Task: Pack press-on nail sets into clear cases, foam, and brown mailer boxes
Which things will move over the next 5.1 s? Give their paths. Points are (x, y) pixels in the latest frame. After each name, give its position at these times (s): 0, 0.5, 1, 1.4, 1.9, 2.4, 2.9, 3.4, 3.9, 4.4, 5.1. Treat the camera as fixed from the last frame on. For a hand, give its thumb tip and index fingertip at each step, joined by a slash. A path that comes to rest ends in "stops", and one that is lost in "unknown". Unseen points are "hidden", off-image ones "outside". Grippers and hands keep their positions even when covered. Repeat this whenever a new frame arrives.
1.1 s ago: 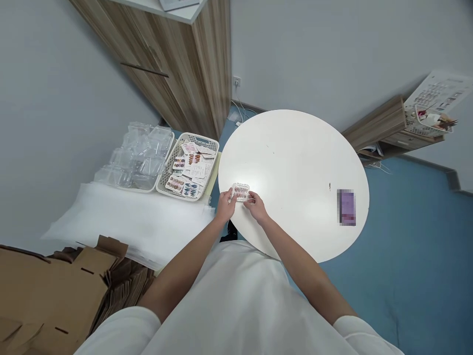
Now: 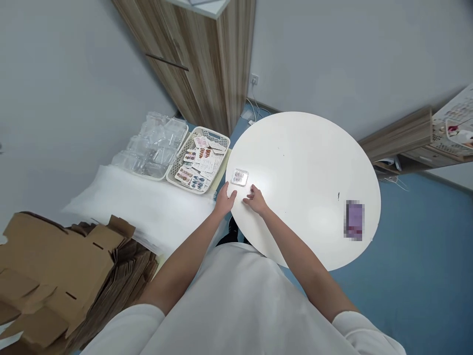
white foam wrapping sheet: (140, 207) (140, 207) (140, 207) (140, 207) (159, 210) (148, 217) (172, 222) (244, 214) (291, 196) (288, 192) (282, 195)
left hand: (235, 192)/(229, 182) (234, 233)/(231, 223) (193, 253)/(191, 239) (166, 246)/(155, 233) (177, 245)/(172, 233) unknown
right hand: (244, 200)/(251, 185) (252, 231)/(250, 223) (213, 238)/(210, 229) (177, 236)/(177, 217) (189, 223)/(188, 225) (175, 241)/(174, 241) (207, 223)/(210, 219) (281, 220)/(282, 202) (325, 217)/(326, 211) (297, 240)/(299, 226) (288, 227)/(295, 213)

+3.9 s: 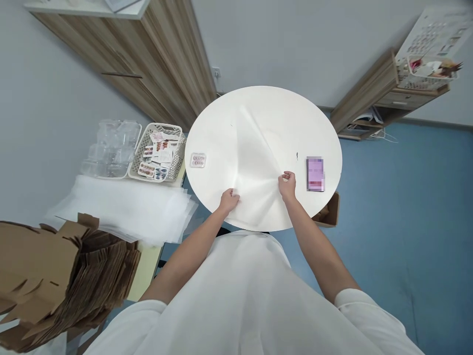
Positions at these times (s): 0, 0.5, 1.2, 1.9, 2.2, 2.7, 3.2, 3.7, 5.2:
clear case of press-on nails: (198, 160) (198, 160) (198, 160) (201, 162) (233, 170) (257, 199) (258, 202) (256, 202) (251, 204)
left hand: (239, 197)/(239, 193) (242, 195)/(235, 181) (227, 190)/(223, 178) (196, 172)/(193, 163) (222, 183)/(224, 172) (244, 208)/(252, 199) (247, 212)/(250, 201) (248, 220)/(248, 203) (239, 206)/(244, 203)
right hand: (280, 177)/(284, 172) (262, 206)/(262, 193) (248, 194)/(253, 181) (202, 176)/(207, 163) (235, 184)/(239, 174) (265, 210)/(262, 203) (261, 217)/(261, 206) (262, 217)/(262, 217) (262, 211)/(258, 209)

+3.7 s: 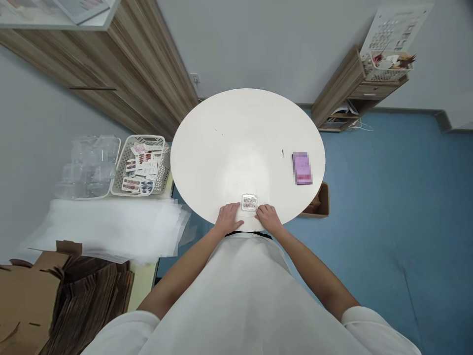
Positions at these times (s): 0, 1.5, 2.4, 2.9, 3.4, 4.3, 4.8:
white foam wrapping sheet: (248, 177) (249, 178) (245, 189) (245, 191) (245, 191) (246, 196) (244, 192)
left hand: (242, 222)/(241, 205) (232, 209)/(237, 205) (238, 214)/(238, 211) (235, 199)/(237, 196) (233, 198)/(234, 193) (234, 212)/(236, 208) (224, 198)/(224, 197)
right hand: (257, 216)/(256, 216) (255, 211)/(252, 209) (244, 215)/(246, 212) (246, 197)/(247, 198) (247, 196)/(249, 192) (244, 212)/(245, 208) (251, 195)/(253, 194)

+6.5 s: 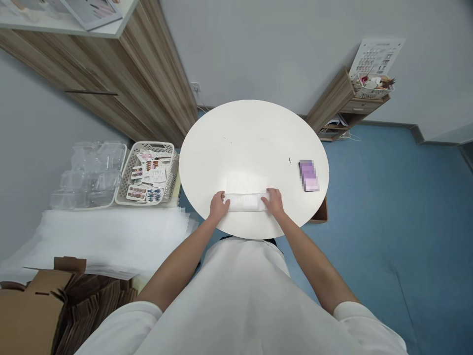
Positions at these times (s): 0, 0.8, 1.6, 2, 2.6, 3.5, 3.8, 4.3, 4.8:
left hand: (229, 201)/(227, 194) (249, 225)/(255, 210) (243, 219)/(234, 205) unknown
right hand: (264, 198)/(266, 191) (259, 205)/(260, 202) (257, 213)/(255, 201) (253, 214)/(250, 202) (251, 213)/(248, 203) (252, 218)/(248, 205) (252, 220)/(247, 205) (253, 215)/(254, 216) (254, 203)/(257, 197)

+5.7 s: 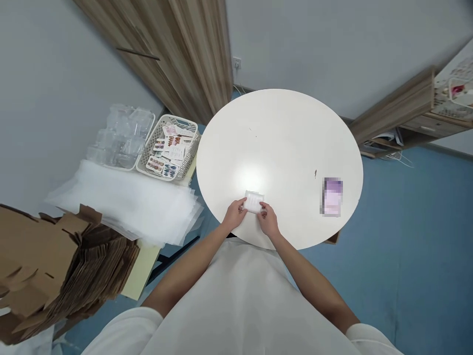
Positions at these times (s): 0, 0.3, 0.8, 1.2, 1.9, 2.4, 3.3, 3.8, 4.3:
white foam wrapping sheet: (253, 202) (236, 187) (211, 159) stops
brown cardboard mailer blank: (38, 254) (38, 254) (38, 254) (38, 254) (38, 254) (20, 258) outside outside (33, 253)
left hand: (246, 210)/(246, 199) (229, 195)/(228, 185) (204, 169)/(202, 161) (204, 177)/(199, 168) (133, 240)/(131, 229) (57, 283)/(61, 275) (43, 291)/(61, 276) (5, 313)/(24, 296) (72, 295)/(42, 287)
right hand: (260, 215)/(260, 203) (243, 199)/(243, 190) (216, 172)/(218, 163) (219, 178)/(224, 169) (161, 223)/(164, 213) (70, 241)/(74, 233) (22, 259)/(32, 245) (23, 283)/(45, 258) (61, 244)/(63, 228)

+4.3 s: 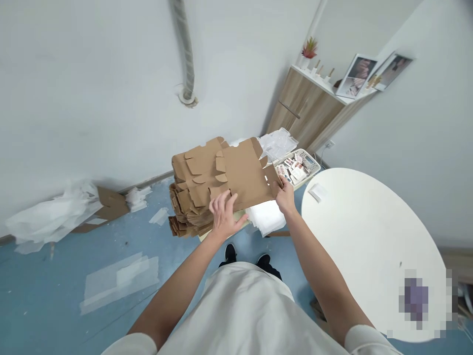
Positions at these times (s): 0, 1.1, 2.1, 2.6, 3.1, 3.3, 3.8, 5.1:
brown cardboard mailer blank: (244, 176) (354, 249) (349, 249) (348, 248) (345, 249) (345, 249) (341, 248) (338, 247)
left hand: (246, 213)/(236, 196) (333, 240)/(331, 238) (338, 260)/(341, 262) (336, 262)/(351, 241) (336, 264)/(350, 245) (333, 264)/(338, 236) (329, 248)/(327, 238) (335, 267)/(338, 238)
right hand: (275, 184)/(272, 176) (392, 290)/(383, 281) (378, 261)/(374, 256) (376, 265)/(370, 257) (352, 281)/(363, 258) (350, 278)/(362, 258) (351, 279)/(360, 259) (342, 279)/(352, 257)

